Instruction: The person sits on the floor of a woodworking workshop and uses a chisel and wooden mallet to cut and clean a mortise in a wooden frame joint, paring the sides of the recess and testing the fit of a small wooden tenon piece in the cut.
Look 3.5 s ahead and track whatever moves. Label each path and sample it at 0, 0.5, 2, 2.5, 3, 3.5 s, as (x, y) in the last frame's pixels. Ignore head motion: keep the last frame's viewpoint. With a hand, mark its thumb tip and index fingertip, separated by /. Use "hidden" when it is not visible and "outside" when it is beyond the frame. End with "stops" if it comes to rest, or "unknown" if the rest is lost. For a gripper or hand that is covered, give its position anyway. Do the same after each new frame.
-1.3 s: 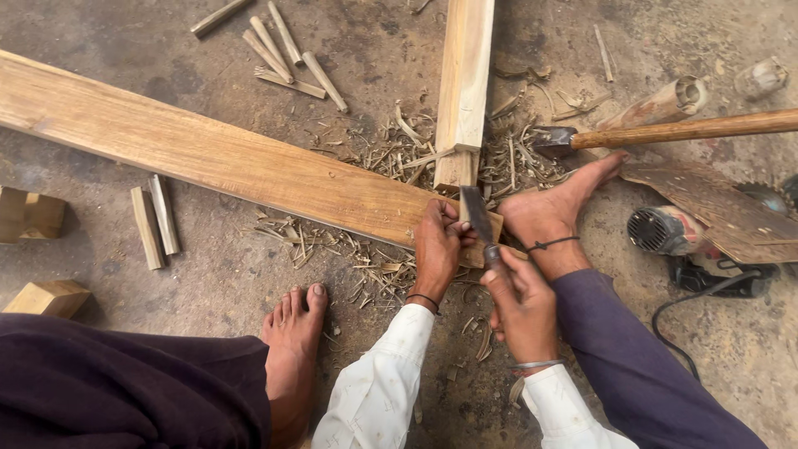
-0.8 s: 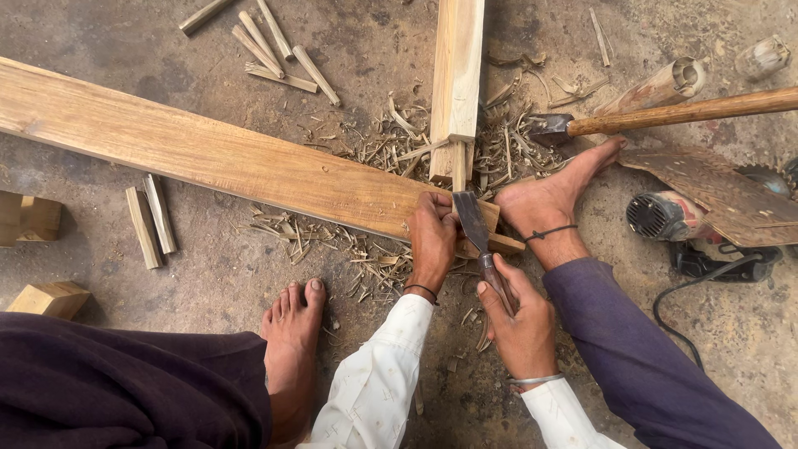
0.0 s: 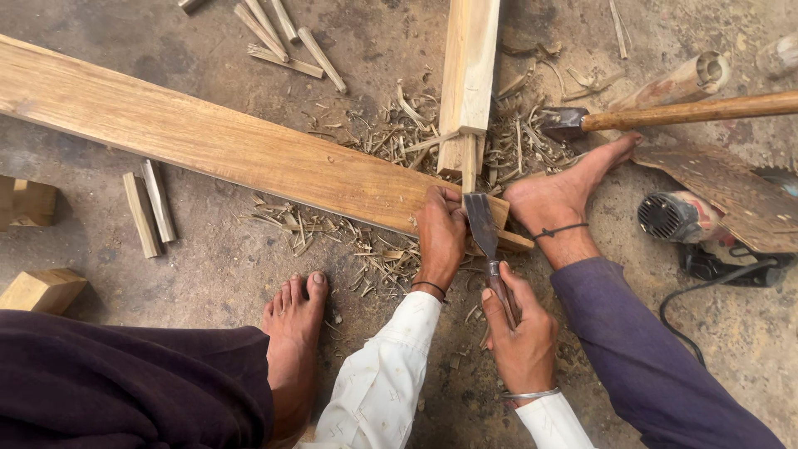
wide metal chisel with dark handle: (491, 257) (487, 210) (486, 195) (519, 194) (491, 229) (491, 233)
right hand: (485, 290)/(498, 261) (483, 246)/(494, 222) (483, 226)/(492, 206) (511, 216)/(515, 195) (489, 262)/(501, 234) (488, 269)/(501, 239)

